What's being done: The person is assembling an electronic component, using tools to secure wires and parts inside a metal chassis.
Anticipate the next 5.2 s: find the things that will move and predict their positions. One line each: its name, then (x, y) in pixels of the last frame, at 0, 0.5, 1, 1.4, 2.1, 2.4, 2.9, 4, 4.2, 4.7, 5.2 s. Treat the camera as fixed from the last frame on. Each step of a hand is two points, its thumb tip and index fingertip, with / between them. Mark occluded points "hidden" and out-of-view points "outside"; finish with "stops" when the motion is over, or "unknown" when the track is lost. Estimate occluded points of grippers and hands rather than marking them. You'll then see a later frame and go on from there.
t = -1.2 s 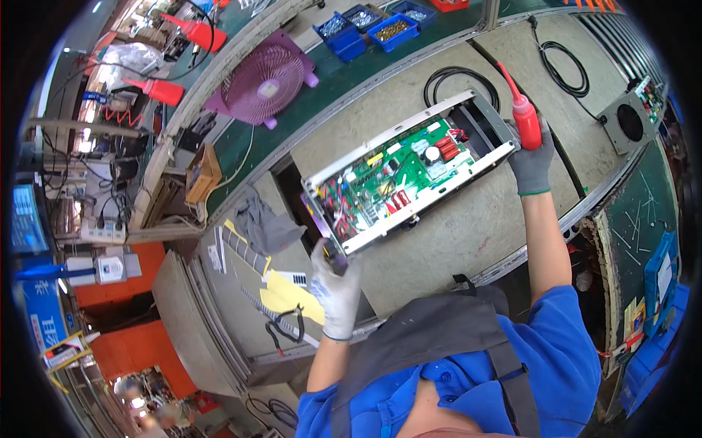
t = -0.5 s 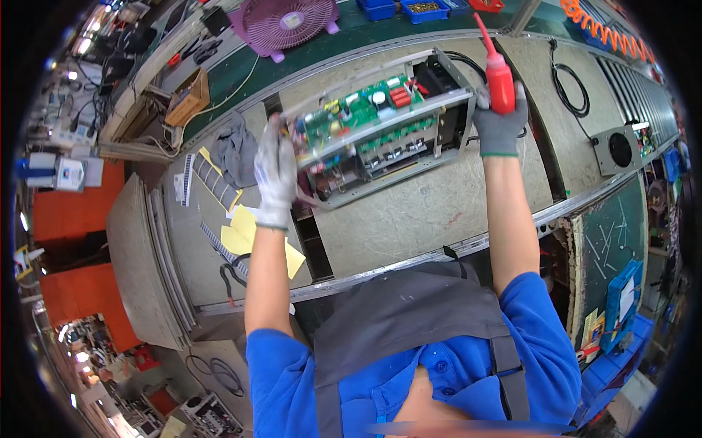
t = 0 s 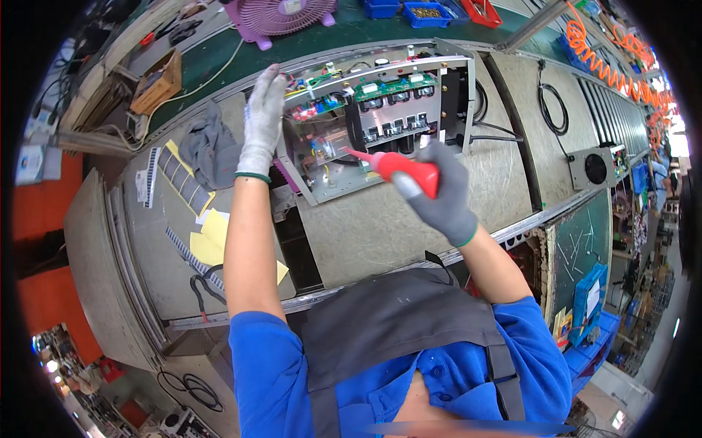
metal chassis with green circuit board: (375, 123) (383, 120) (382, 117) (380, 119) (382, 122) (385, 119) (390, 112) (397, 118) (395, 119) (413, 159) (416, 158)
red glue bottle with long nozzle: (404, 171) (383, 159) (393, 159) (404, 161) (420, 170) (416, 175) (386, 174) (409, 178) (420, 176) (564, 188) (373, 268)
left hand: (280, 79)/(276, 67) (271, 79)/(273, 68) (272, 79)/(276, 67) (278, 75)/(280, 60) (277, 71)/(281, 59) (289, 69)/(288, 57) (300, 61)/(295, 58) (307, 65)/(302, 59) (308, 69)/(304, 60) (328, 174)/(325, 142) (379, 268)/(359, 244)
right hand: (397, 174)/(419, 163) (373, 163)/(389, 156) (387, 160)/(402, 154) (402, 163)/(416, 157) (414, 170)/(430, 168) (409, 177)/(425, 174) (382, 177)/(384, 169) (401, 177)/(412, 173) (410, 177)/(428, 174) (579, 197)/(551, 184) (395, 287)/(381, 252)

